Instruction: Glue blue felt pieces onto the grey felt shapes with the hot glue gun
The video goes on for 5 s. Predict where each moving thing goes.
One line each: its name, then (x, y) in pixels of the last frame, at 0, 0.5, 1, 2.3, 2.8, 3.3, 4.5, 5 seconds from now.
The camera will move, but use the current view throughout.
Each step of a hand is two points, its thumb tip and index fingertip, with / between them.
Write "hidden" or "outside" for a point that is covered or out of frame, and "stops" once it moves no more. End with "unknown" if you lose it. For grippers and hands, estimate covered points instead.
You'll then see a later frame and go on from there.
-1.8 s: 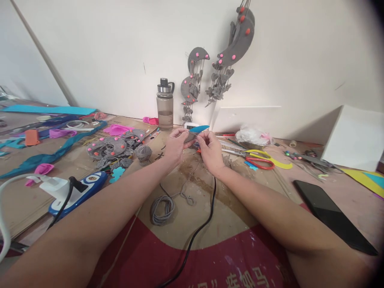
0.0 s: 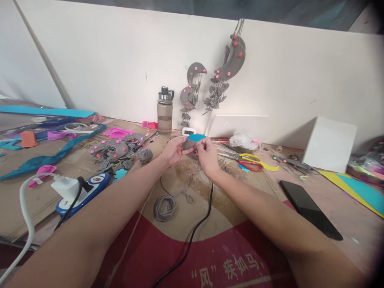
grey felt shape with blue felt piece: (193, 142) (190, 149) stops

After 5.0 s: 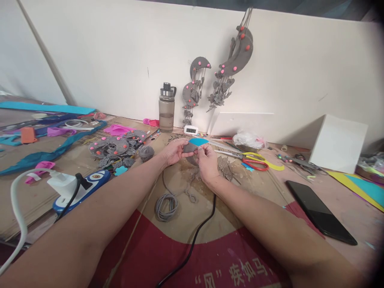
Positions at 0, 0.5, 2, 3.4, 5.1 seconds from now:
grey felt shape with blue felt piece: (194, 146) (197, 145) (195, 138) (194, 138) (180, 136)
left hand: (188, 143)/(189, 143) (194, 144)/(192, 143) (196, 139)/(197, 141) (194, 137)/(191, 136) (181, 136)/(178, 137)

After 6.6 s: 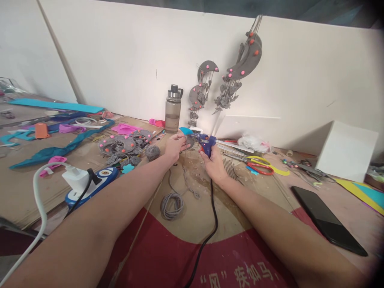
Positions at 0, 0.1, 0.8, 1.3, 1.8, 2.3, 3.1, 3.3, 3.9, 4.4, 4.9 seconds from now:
grey felt shape with blue felt piece: (187, 137) (187, 137) (189, 137) (189, 137) (189, 136) (187, 136) (187, 135) (186, 135) (187, 135) (193, 135) (199, 139)
blue hot glue gun: (205, 142) (205, 143) (205, 143) (205, 142) (205, 142) (208, 142) (210, 141) (211, 141) (215, 143) (206, 148) hidden
left hand: (188, 138)/(184, 139) (189, 138)/(185, 138) (190, 138)/(187, 139) (190, 138)/(188, 138) (190, 138)/(187, 139) (188, 136)/(185, 138) (187, 136)/(183, 136) (187, 135)/(183, 136) (188, 135)/(185, 136) (192, 137)/(191, 137) (198, 141)/(197, 141)
right hand: (202, 151)/(205, 139) (202, 152)/(205, 139) (201, 151)/(205, 139) (201, 152)/(205, 139) (201, 152)/(205, 139) (204, 151)/(207, 140) (206, 150)/(210, 139) (206, 150)/(210, 139) (211, 150)/(213, 150) (209, 148)/(213, 146) (204, 146)/(206, 146)

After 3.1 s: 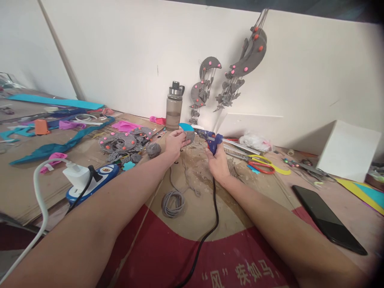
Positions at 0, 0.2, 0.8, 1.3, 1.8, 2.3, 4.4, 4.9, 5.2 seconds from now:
grey felt shape with blue felt piece: (188, 133) (187, 133) (188, 133) (194, 133) (201, 137) (203, 139) stops
blue hot glue gun: (212, 139) (213, 139) (216, 141) (207, 146) hidden hidden hidden hidden hidden
left hand: (188, 133)/(184, 134) (188, 133)/(184, 133) (189, 133)/(186, 133) (194, 135)/(192, 134) (200, 139)/(199, 139) (203, 140)/(199, 140) (201, 140)/(201, 141) stops
right hand: (207, 149)/(211, 137) (207, 148)/(211, 137) (212, 148)/(214, 148) (211, 146)/(214, 144) (206, 144)/(207, 144) (213, 142)/(213, 143) unknown

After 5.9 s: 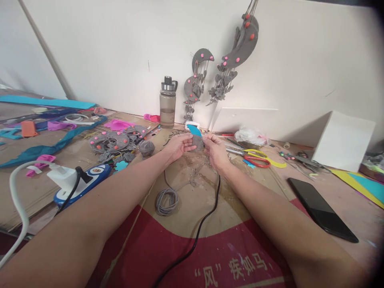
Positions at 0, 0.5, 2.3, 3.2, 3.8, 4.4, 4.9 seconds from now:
grey felt shape with blue felt piece: (196, 137) (196, 136) (197, 135) (200, 136) (205, 136) (205, 136) (186, 127)
left hand: (193, 135)/(193, 136) (192, 135)/(192, 136) (194, 134)/(196, 133) (198, 141)/(199, 138) (204, 139)/(202, 138) (203, 136)/(202, 136) (183, 126)/(181, 128)

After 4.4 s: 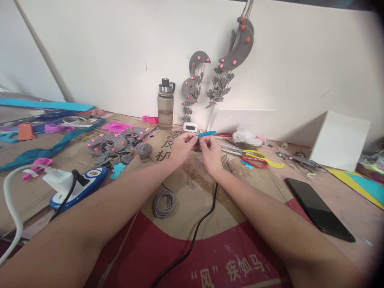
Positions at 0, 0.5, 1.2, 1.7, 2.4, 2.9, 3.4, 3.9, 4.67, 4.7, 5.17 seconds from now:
grey felt shape with blue felt piece: (202, 138) (184, 128) (176, 125) (177, 126) (179, 127) (182, 127) stops
blue hot glue gun: hidden hidden (207, 149) (207, 149) (211, 129) (199, 132) (196, 134) (198, 134) (201, 133) (201, 133) (205, 133)
coil of grey yarn: (164, 203) (164, 203) (196, 192) (185, 213) stops
left hand: (200, 138)/(199, 137) (180, 127)/(179, 129) (172, 126)/(169, 128) (173, 127)/(170, 130) (176, 128)/(173, 129) (179, 129)/(176, 130) stops
right hand: (201, 139)/(200, 142) (196, 138)/(193, 142) (216, 107)/(199, 119) (206, 135)/(210, 144) (209, 140)/(212, 136) (197, 144)/(197, 134) (196, 145)/(196, 135) (197, 144)/(199, 132) (200, 144)/(202, 131) stops

